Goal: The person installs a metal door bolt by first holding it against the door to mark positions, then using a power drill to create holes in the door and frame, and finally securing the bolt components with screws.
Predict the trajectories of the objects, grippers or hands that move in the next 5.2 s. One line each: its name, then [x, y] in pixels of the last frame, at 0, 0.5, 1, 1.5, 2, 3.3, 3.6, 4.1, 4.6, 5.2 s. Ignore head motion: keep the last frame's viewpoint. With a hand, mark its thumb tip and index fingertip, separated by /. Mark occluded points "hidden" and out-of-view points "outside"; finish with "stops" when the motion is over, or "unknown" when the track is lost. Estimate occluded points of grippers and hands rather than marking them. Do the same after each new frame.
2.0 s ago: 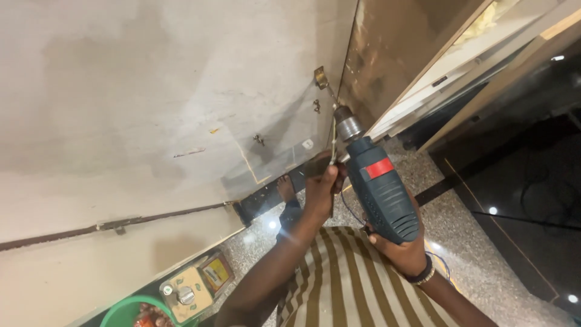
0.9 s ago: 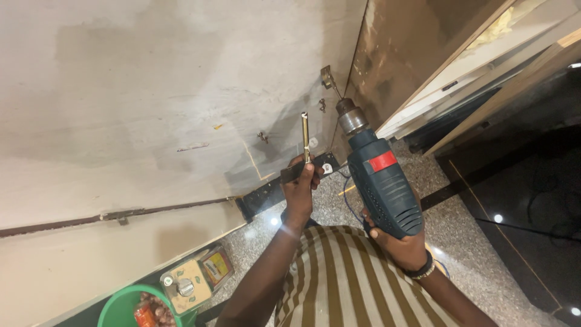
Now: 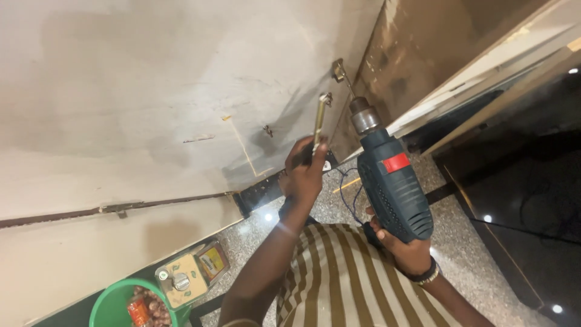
dark teal power drill: [393, 179] [398, 180] [406, 207] [407, 265] [355, 244] [364, 244] stops
brass bolt rod with plate: [317, 136] [339, 91] [348, 105] [355, 190] [341, 207] [329, 222] stops
brass U-shaped bracket: [339, 70] [345, 85] [352, 100] [330, 177] [322, 205] hidden hidden hidden hidden hidden
wooden door with white back: [182, 95] [182, 95] [182, 95] [182, 95] [182, 95] [182, 95] [182, 95] [187, 131] [172, 115] [267, 235]
left hand: [324, 148]/[318, 139] [349, 89]/[342, 81] [350, 115]/[346, 110] [357, 201]/[352, 199] [339, 213]/[337, 213] [313, 151]/[311, 142] [328, 130]/[324, 130] [265, 137]/[270, 141] [268, 144]/[278, 148] [306, 225]/[304, 217]
right hand: [378, 231]/[382, 204] [384, 235]/[385, 210] [398, 256]/[410, 210] [417, 306]/[423, 263] [352, 271]/[364, 250] [355, 261]/[357, 255] [394, 310]/[399, 299] [466, 272]/[466, 262] [367, 177]/[365, 162] [375, 210]/[379, 193]

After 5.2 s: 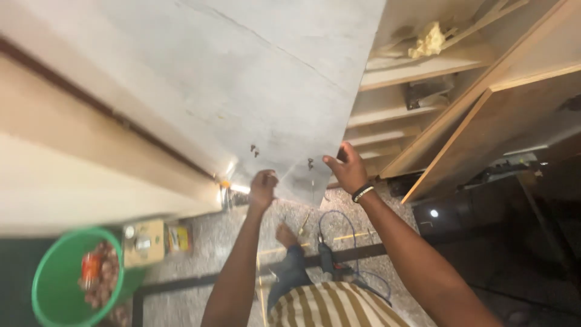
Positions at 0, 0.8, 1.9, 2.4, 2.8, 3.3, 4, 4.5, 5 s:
wooden door with white back: [236, 82] [131, 295] [197, 243] stops
small white plastic bushing: hidden hidden hidden hidden [319, 131] [319, 131] [269, 116] [320, 115] [327, 92]
left hand: [274, 176]/[275, 172] [245, 296]/[240, 299] [227, 203]/[227, 207] [257, 176]/[261, 183] [212, 114]/[209, 123] [275, 114]/[277, 119] [285, 99]/[285, 105] [337, 96]/[334, 99] [338, 81]/[337, 85]
right hand: [324, 156]/[331, 148] [313, 293]/[308, 284] [171, 71]/[168, 89] [187, 55]/[178, 65] [300, 111]/[305, 115] [313, 146]/[322, 145] [291, 89]/[295, 89] [359, 111]/[369, 110] unknown

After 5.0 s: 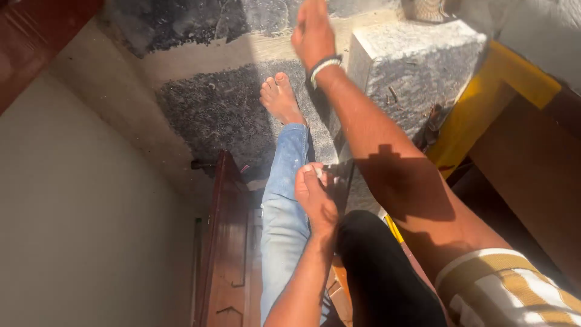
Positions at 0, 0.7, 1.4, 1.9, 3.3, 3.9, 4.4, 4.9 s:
small white plastic bushing: [315, 170] [389, 243] outside [522, 324] hidden outside outside hidden
small white plastic bushing: hidden [526, 304] outside outside outside outside outside outside
left hand: [306, 173]/[319, 174] outside outside outside outside outside outside outside

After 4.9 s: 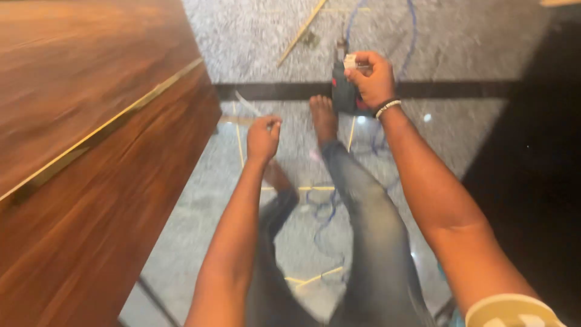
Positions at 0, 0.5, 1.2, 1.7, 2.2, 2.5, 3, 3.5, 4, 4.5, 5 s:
brass bolt rod with plate: [302, 32] [312, 24] [326, 53] [319, 59] [324, 66] [321, 56] [318, 47] [321, 56] [299, 56] [274, 41] [255, 37]
small white plastic bushing: hidden hidden hidden hidden hidden hidden hidden [289, 39] [278, 51] [258, 41] [246, 42]
small white plastic bushing: [350, 62] [354, 8] [372, 24] [362, 33] [349, 48] [356, 49] [361, 39] [361, 46] [332, 41] [306, 25] [272, 21]
left hand: [279, 122]/[277, 120] [295, 45]/[289, 40] [299, 51]/[292, 47] [298, 54]/[293, 49] [304, 61]/[299, 54] [289, 30]/[283, 18] [272, 25]/[276, 19] [299, 47]/[292, 33] [279, 59]/[276, 47] [269, 47]/[264, 36] [247, 41]/[249, 42]
right hand: [348, 76]/[352, 62] [355, 13]/[354, 4] [371, 28]/[366, 17] [356, 43]/[355, 26] [347, 59]/[344, 38] [349, 55]/[346, 42] [352, 49]/[351, 37] [353, 55]/[351, 41] [327, 52]/[323, 39] [304, 35]/[303, 23] outside

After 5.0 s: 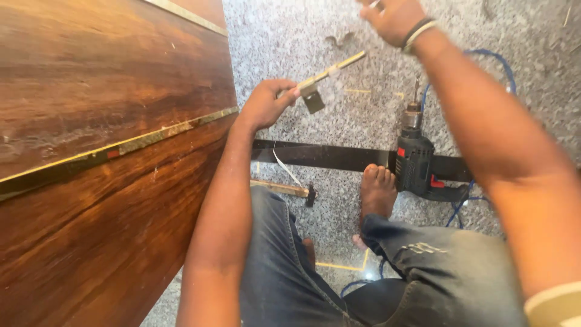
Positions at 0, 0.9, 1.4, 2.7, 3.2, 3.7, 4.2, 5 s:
brass bolt rod with plate: [314, 81] [371, 108] [392, 124] [385, 120] [395, 133] [401, 137] [398, 135] [421, 119]
brass U-shaped bracket: [340, 40] [450, 88] [455, 118] [462, 122] [410, 133] [419, 139] [413, 131] [453, 116]
small white plastic bushing: [296, 92] hidden hidden hidden hidden hidden hidden [353, 121]
small white plastic bushing: [333, 71] [390, 101] [386, 124] [392, 119] [401, 128] [411, 138] [408, 131] [444, 115]
left hand: [298, 90]/[299, 94] [341, 114]/[334, 130] [394, 142]/[361, 131] [385, 112]/[375, 130] [399, 123]/[390, 138] [409, 138]/[400, 141] [411, 139]/[396, 140] [369, 140]/[367, 111]
right hand: [360, 16]/[365, 11] [449, 100]/[450, 93] [438, 119]/[449, 123] [458, 127]/[467, 122] [406, 138]/[421, 140] [413, 131]/[436, 119] [414, 140]/[414, 118] [457, 124]/[453, 100]

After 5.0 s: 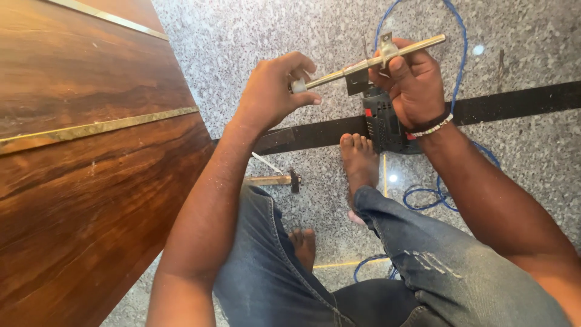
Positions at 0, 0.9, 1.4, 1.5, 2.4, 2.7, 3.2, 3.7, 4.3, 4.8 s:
brass bolt rod with plate: [363, 66] [335, 81] [307, 72] [302, 72] [305, 72] [299, 70] stops
brass U-shaped bracket: [388, 51] [352, 67] [322, 58] [317, 58] [323, 63] [316, 59] stops
small white plastic bushing: [385, 58] [351, 73] [322, 62] [317, 62] [324, 67] [317, 64] stops
left hand: [319, 101]/[309, 73] [347, 88]/[333, 83] [316, 78]/[306, 74] [311, 78]/[302, 74] [328, 76]/[305, 74] [320, 75]/[299, 72] stops
right hand: [397, 61]/[390, 42] [362, 76]/[354, 61] [375, 36]/[374, 29] [372, 24]/[375, 16] [365, 21]/[371, 23] [353, 19]/[366, 21] [370, 24]/[371, 21] [360, 24]/[362, 26] [361, 28]/[361, 26] [363, 32]/[364, 29]

